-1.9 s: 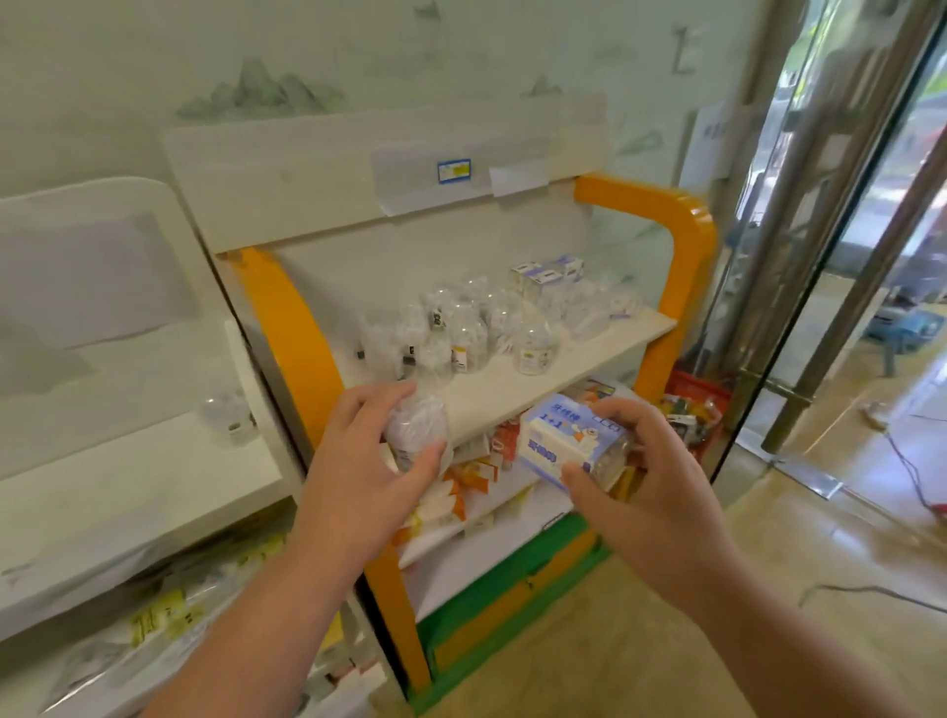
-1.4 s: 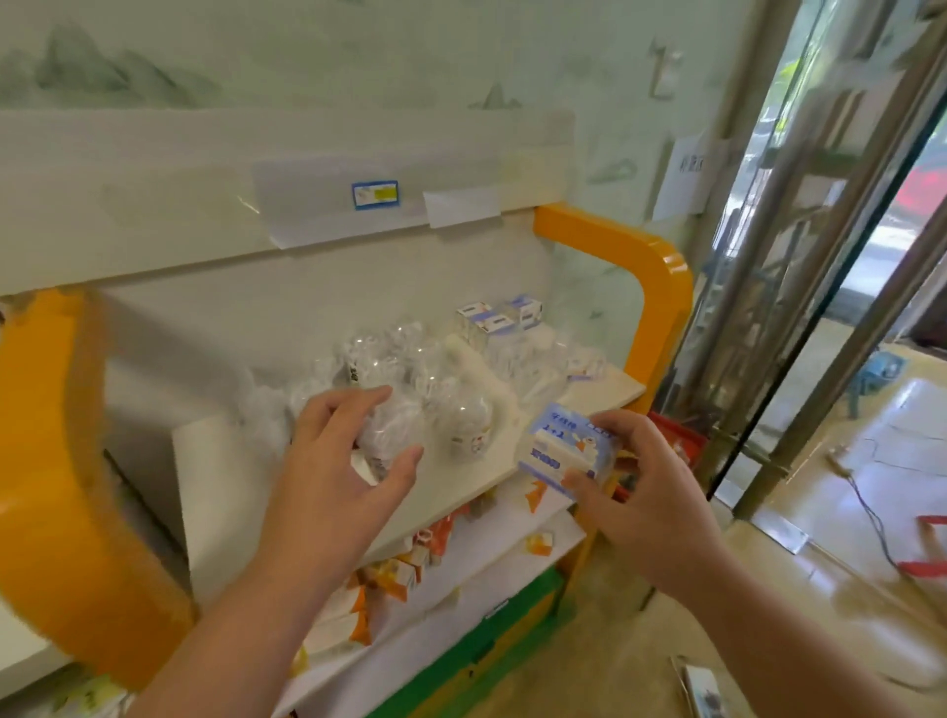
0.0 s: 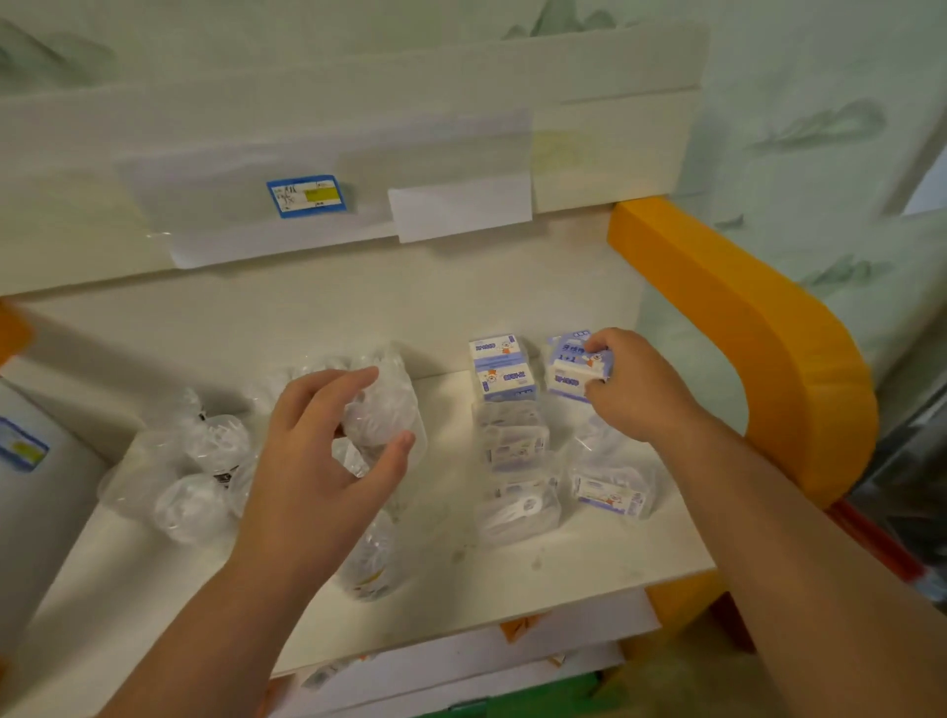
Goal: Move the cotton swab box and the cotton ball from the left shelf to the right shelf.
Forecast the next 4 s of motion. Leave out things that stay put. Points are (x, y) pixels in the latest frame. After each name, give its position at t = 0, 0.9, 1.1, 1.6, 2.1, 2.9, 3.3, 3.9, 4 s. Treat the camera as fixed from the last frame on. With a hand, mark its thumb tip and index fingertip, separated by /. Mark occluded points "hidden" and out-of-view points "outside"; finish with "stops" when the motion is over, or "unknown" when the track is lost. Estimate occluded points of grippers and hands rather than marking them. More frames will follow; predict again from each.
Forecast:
blue and white cotton swab box: (577, 369) (567, 393) (570, 393) stops
small clear wrapped cotton jar: (377, 410) (404, 396) (365, 413) (131, 514) (119, 568) (87, 607) (87, 607) hidden hidden
left hand: (403, 446)/(378, 379) (426, 429)/(405, 365) (387, 434)/(359, 371) (170, 521)/(100, 473) (149, 580)/(106, 532) outside unknown
right hand: (596, 381)/(589, 345) (574, 403)/(573, 367) (551, 387)/(548, 353) (322, 450)/(310, 402) (209, 490)/(199, 436) outside outside outside outside

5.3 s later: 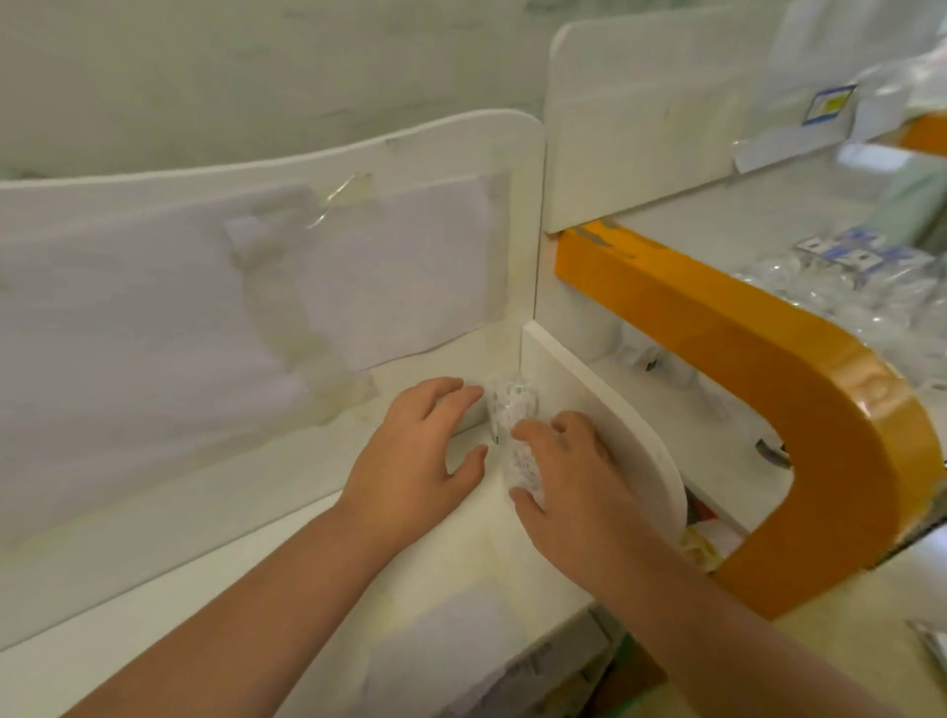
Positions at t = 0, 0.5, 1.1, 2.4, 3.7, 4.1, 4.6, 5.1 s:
small clear wrapped cotton jar: (511, 403) (521, 409) (517, 422) outside (882, 408) (880, 409) (865, 407) (865, 407)
round clear cotton swab jar: (524, 466) (553, 465) (579, 465) outside (898, 396) (903, 385) stops
left hand: (479, 452)/(473, 392) (520, 443)/(525, 383) (523, 443)/(525, 400) outside (910, 431)/(887, 395) (901, 436)/(886, 384) (901, 361)/(843, 337) (727, 313)/(683, 319)
right hand: (511, 486)/(518, 423) (523, 489)/(542, 423) (544, 495)/(561, 421) outside outside/(928, 366) outside/(929, 354) (902, 323)/(857, 301) (762, 342)/(719, 308)

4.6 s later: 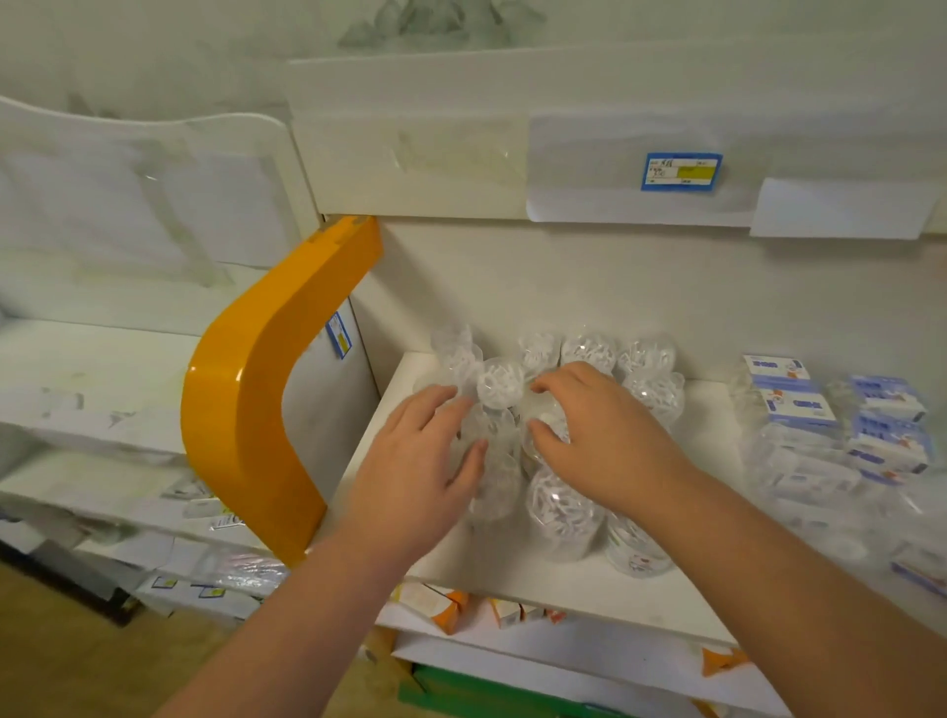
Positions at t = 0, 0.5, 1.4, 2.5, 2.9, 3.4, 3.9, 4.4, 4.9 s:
small clear wrapped cotton jar: (494, 486) (494, 486) (494, 486) (494, 486) (494, 486) (479, 492) (482, 455) (505, 468) (505, 468)
left hand: (482, 440)/(470, 397) (463, 344)/(443, 336) (468, 342)/(459, 323) (450, 385)/(439, 372) (442, 394)/(424, 361) (444, 459)/(434, 408) (457, 439)/(442, 393) (604, 389)/(588, 343) (603, 397)/(585, 349)
right hand: (530, 416)/(526, 379) (474, 385)/(510, 351) (486, 392)/(487, 330) (475, 425)/(476, 392) (490, 413)/(486, 377) (471, 495)/(460, 459) (509, 466)/(495, 439) (667, 392)/(683, 364) (651, 392)/(675, 355)

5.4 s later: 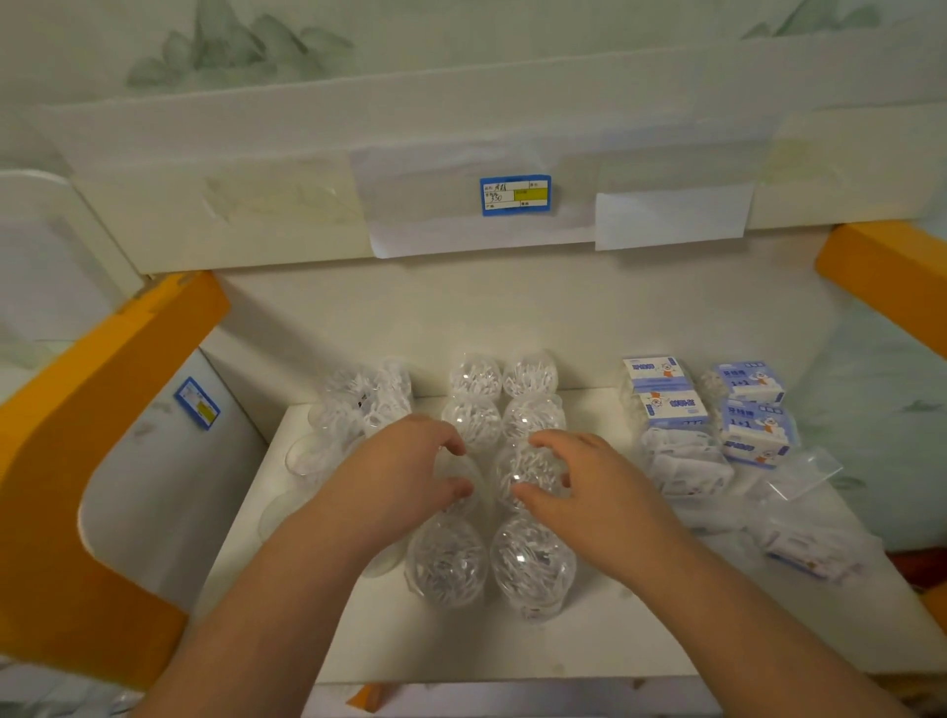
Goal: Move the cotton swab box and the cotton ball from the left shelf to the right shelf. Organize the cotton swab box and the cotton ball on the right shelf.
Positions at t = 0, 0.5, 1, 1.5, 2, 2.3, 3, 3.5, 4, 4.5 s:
row of clear flat swab cases: (690, 477) (690, 477) (690, 477) (690, 477) (690, 477) (690, 477) (702, 504) (701, 495) (702, 505) (717, 577)
clear bagged flat swab case: (806, 548) (806, 548) (806, 548) (806, 548) (806, 548) (806, 548) (801, 538) (781, 524) (778, 513) (761, 494)
left hand: (475, 481)/(468, 445) (481, 489)/(467, 421) (468, 592)/(466, 512) (474, 585)/(456, 485) (539, 518)/(527, 443) (650, 526)/(630, 439) (711, 569)/(725, 470) (705, 557)/(723, 443) (713, 562)/(714, 435) (721, 621)/(723, 486)
right hand: (514, 483)/(525, 430) (510, 536)/(513, 462) (524, 589)/(508, 516) (526, 596)/(523, 513) (698, 544)/(706, 484) (823, 568)/(834, 500) (810, 569)/(808, 480) (789, 555)/(791, 443) (805, 527)/(789, 457) (769, 520)/(768, 452)

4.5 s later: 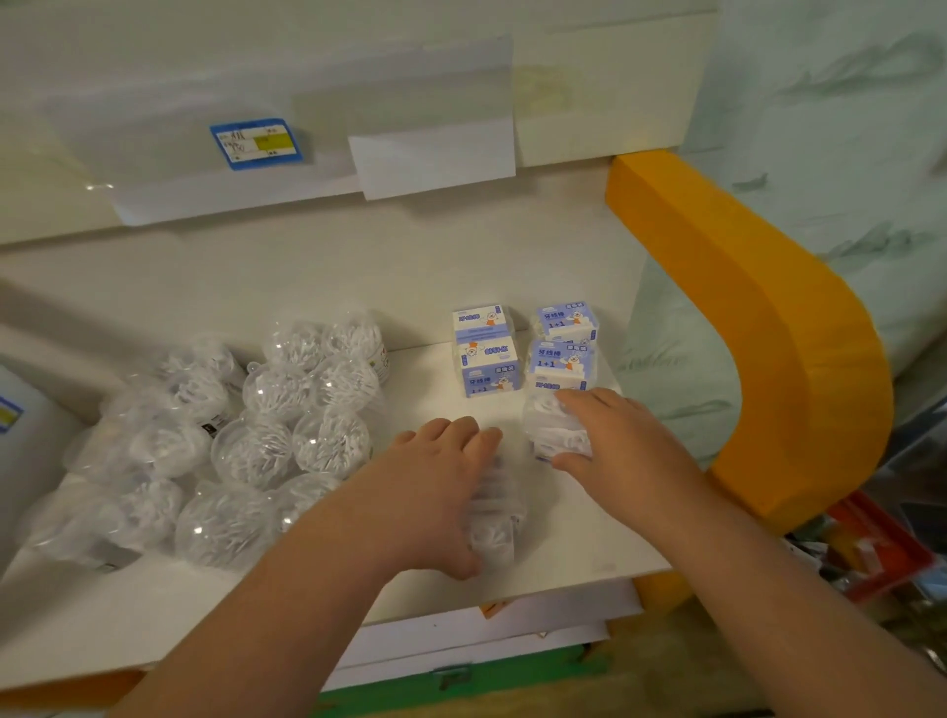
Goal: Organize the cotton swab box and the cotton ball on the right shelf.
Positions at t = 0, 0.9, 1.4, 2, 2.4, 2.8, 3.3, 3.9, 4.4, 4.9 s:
blue and white cotton swab box: (562, 366) (562, 366) (549, 367) (546, 388) (551, 400) (551, 400) (551, 400) (541, 366) hidden hidden
blue and white cotton swab box: (567, 323) (567, 323) (567, 323) (567, 323) (567, 323) (544, 324) (520, 323) stops
blue and white cotton swab box: (490, 366) (490, 366) (490, 366) (490, 366) (490, 366) (490, 366) (490, 366) (490, 366) (472, 366) (468, 352)
row of clear flat swab cases: (494, 511) (488, 515) (486, 487) (472, 479) (466, 471) (458, 459) stops
clear bagged flat swab case: (556, 428) (492, 429) hidden hidden hidden hidden hidden hidden hidden hidden
left hand: (488, 551)/(503, 426) (486, 583)/(515, 432) (481, 576)/(512, 429) (480, 563)/(488, 418) (474, 558)/(477, 413) stops
right hand: (551, 452)/(557, 388) (497, 427)/(473, 395) (551, 381)/(553, 338) (556, 403)/(552, 366) (535, 364)/(558, 323) (560, 334)/(551, 306) (528, 337)/(541, 311) (557, 381)/(552, 336) (478, 378)/(471, 340) (476, 360)/(466, 320)

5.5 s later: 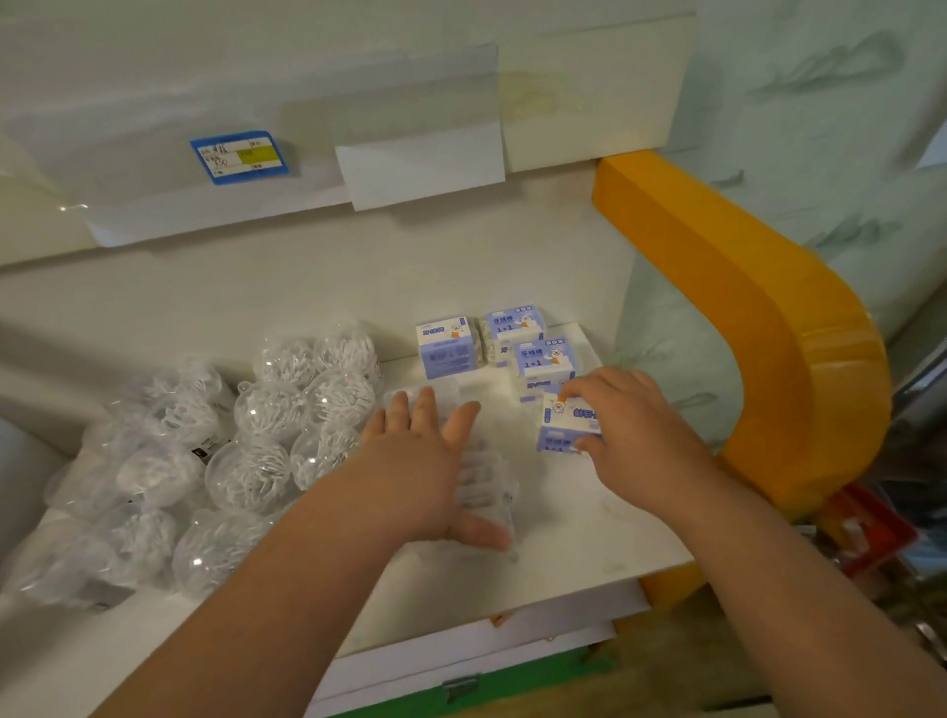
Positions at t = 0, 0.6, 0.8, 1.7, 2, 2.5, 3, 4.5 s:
blue and white cotton swab box: (568, 423) (558, 401) (553, 397) (558, 413) (576, 424) (596, 435) (571, 450) (573, 404)
blue and white cotton swab box: (445, 345) (474, 345) (466, 349) (454, 325) (458, 331) (461, 341) (463, 346) (530, 377)
left hand: (508, 538)/(474, 395) (460, 346)/(454, 326) (462, 361)/(451, 340) (460, 339)/(442, 306) (469, 348)/(450, 306) (473, 358)/(453, 324) (477, 362)/(455, 320) (543, 412)/(536, 341)
right hand: (576, 437)/(561, 390) (564, 418)/(569, 355) (556, 415)/(566, 351) (539, 448)/(575, 393) (571, 430)/(588, 370) (546, 442)/(617, 385) (557, 468)/(584, 406) (567, 442)/(597, 374)

